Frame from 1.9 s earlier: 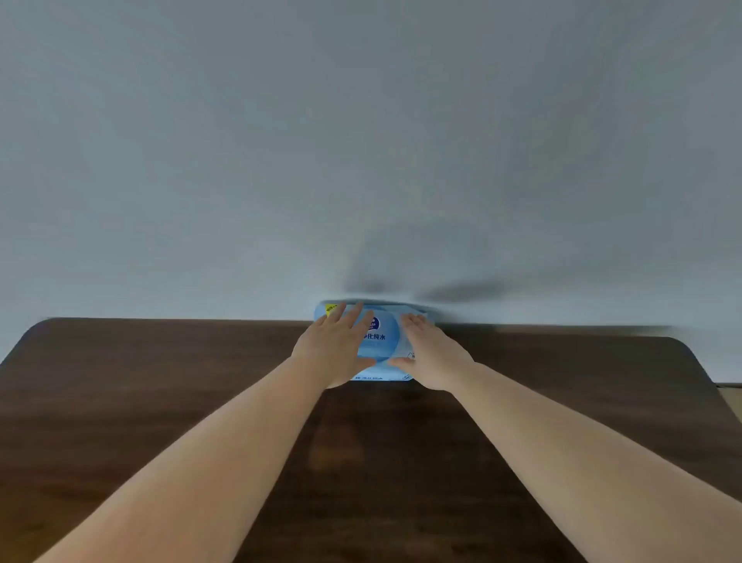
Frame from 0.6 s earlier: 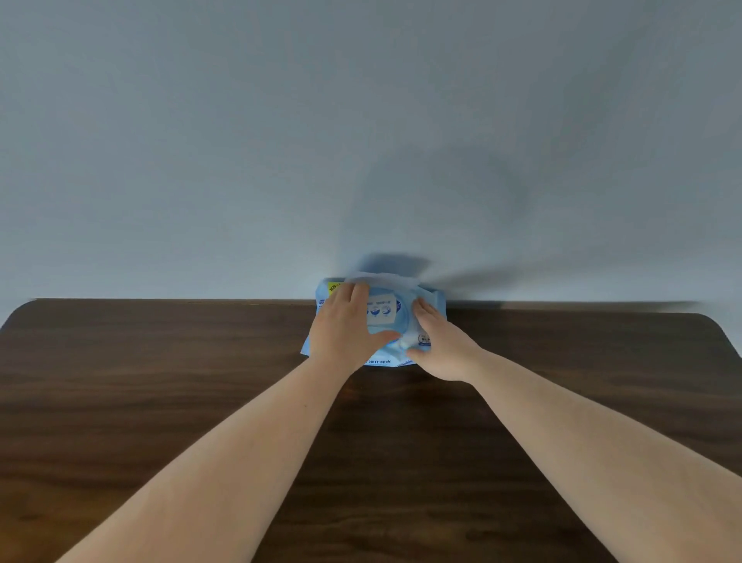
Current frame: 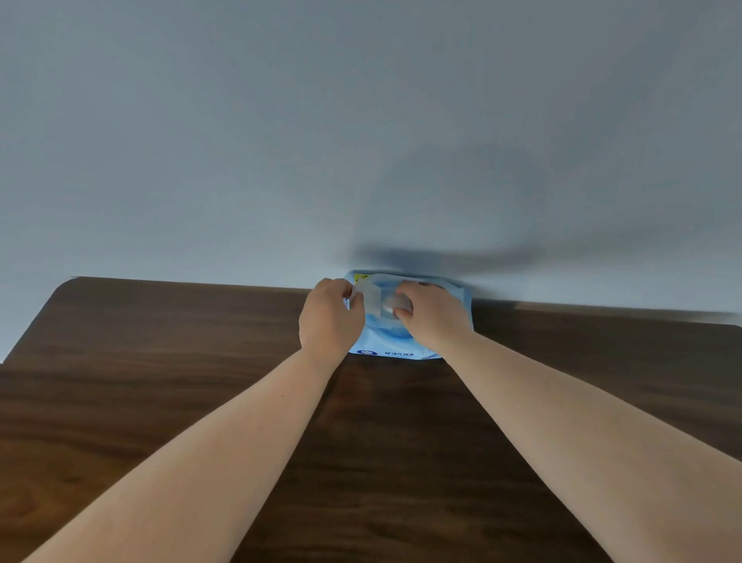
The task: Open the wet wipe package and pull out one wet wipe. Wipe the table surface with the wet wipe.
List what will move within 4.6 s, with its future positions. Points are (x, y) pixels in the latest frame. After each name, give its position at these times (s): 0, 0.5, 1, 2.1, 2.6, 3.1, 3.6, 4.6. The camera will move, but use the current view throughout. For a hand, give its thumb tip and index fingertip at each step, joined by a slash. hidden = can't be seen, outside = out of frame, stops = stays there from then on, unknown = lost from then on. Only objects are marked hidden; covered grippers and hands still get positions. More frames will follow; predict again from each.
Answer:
white wet wipe: hidden (398, 300) (415, 303) (308, 425) (307, 411) (164, 385) (95, 371) (592, 412)
left hand: (352, 290)/(350, 298) (339, 287)/(336, 302) (393, 278)/(386, 307) (229, 368)/(218, 346) (183, 425)/(153, 386) (114, 468)/(67, 426) (111, 472)/(60, 427) (467, 448)/(437, 382)
right hand: (397, 302)/(400, 294) (412, 285)/(412, 294) (428, 280)/(428, 291) (279, 433)/(297, 428) (281, 420)/(297, 370) (121, 405)/(140, 357) (49, 396)/(62, 354) (561, 408)/(573, 373)

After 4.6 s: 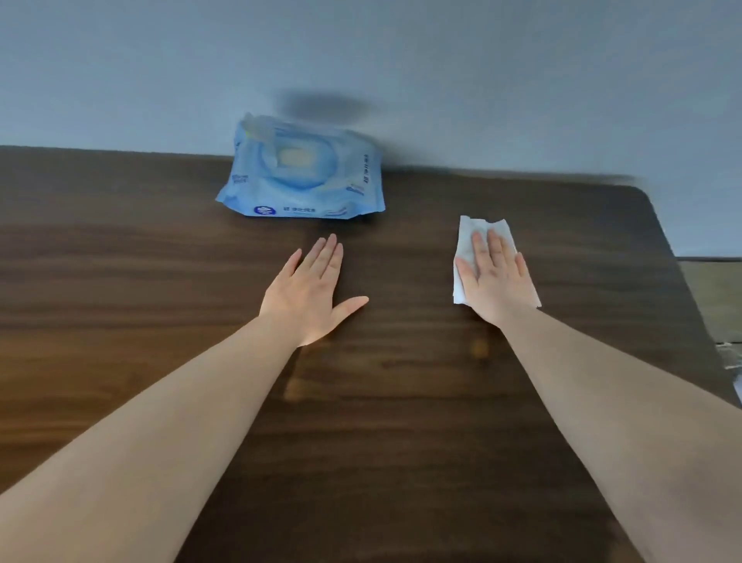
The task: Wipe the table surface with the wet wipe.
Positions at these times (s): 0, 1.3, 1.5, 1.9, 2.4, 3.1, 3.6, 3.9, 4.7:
white wet wipe: (493, 261) (308, 277) (207, 281) (38, 275) (16, 280) (444, 271) (609, 320) (599, 342) (178, 352)
left hand: (367, 292)/(341, 237) (211, 345)/(153, 291) (97, 388)/outside (78, 389)/outside (70, 395)/outside (296, 357)/(261, 294) (434, 374)/(397, 295) (433, 376)/(393, 299) (1, 518)/outside
right hand: (465, 259)/(479, 229) (268, 287)/(277, 243) (164, 302)/(169, 255) outside outside (412, 271)/(430, 236) (581, 306)/(607, 285) (576, 332)/(604, 312) (126, 372)/(151, 315)

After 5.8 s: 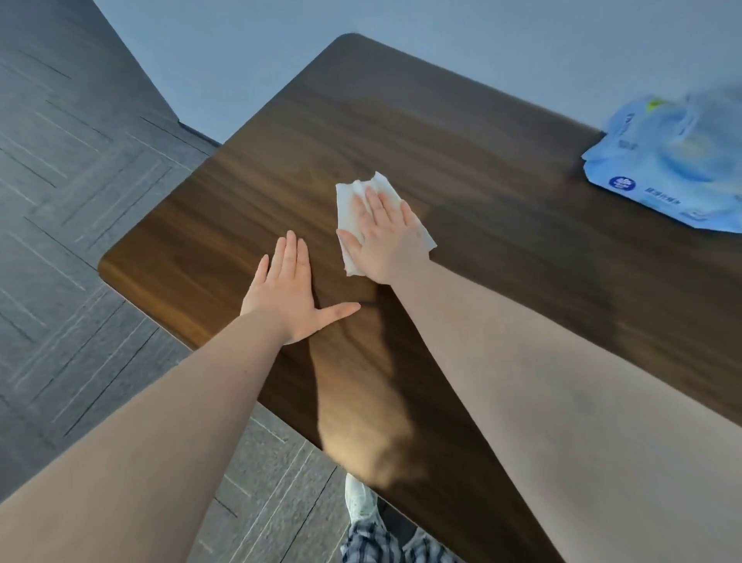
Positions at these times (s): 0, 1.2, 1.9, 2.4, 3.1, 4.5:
white wet wipe: (380, 224) outside (698, 351) (435, 239) (316, 205) outside
left hand: (358, 302)/(302, 238) (738, 462)/(696, 353) (569, 375)/(521, 280) (328, 314)/(275, 249) (320, 308)/(277, 243) outside/(656, 430)
right hand: (344, 229)/(359, 192) outside (662, 327)/(708, 306) (399, 236)/(422, 203) (278, 209)/(296, 174) outside

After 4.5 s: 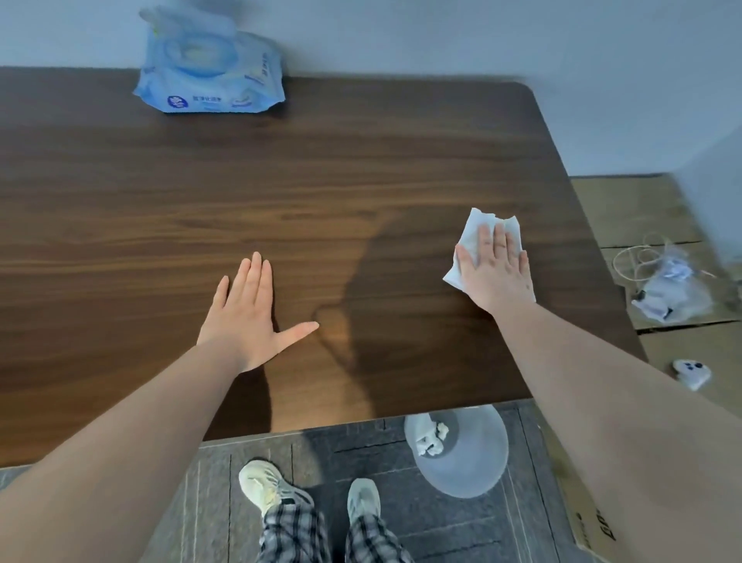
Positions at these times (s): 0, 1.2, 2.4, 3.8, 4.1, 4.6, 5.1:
white wet wipe: (489, 254) (146, 270) outside (521, 306) (471, 334) (186, 323) outside
left hand: (314, 322)/(264, 259) outside outside (336, 339)/(304, 268) (295, 348)/(267, 278) outside outside
right hand: (463, 248)/(488, 223) (99, 279)/(127, 235) outside (491, 295)/(524, 274) (440, 320)/(476, 295) (140, 331)/(174, 282) outside

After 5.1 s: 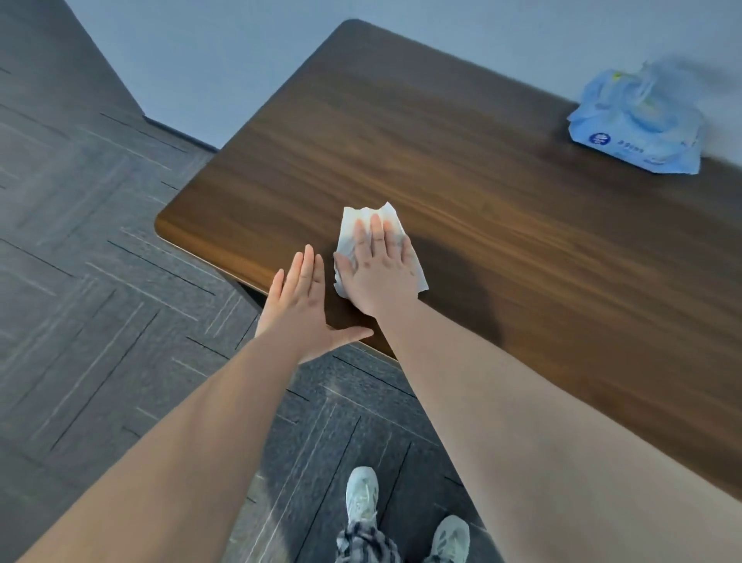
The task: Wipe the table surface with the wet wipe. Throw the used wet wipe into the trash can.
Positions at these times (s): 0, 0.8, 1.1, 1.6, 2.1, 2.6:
white wet wipe: (376, 250) (475, 321) (638, 393) outside outside outside
left hand: (371, 326)/(318, 250) (408, 336)/(360, 253) (535, 369)/(504, 282) outside outside outside
right hand: (340, 252)/(362, 219) (442, 324)/(455, 281) (599, 383)/(622, 344) outside outside outside

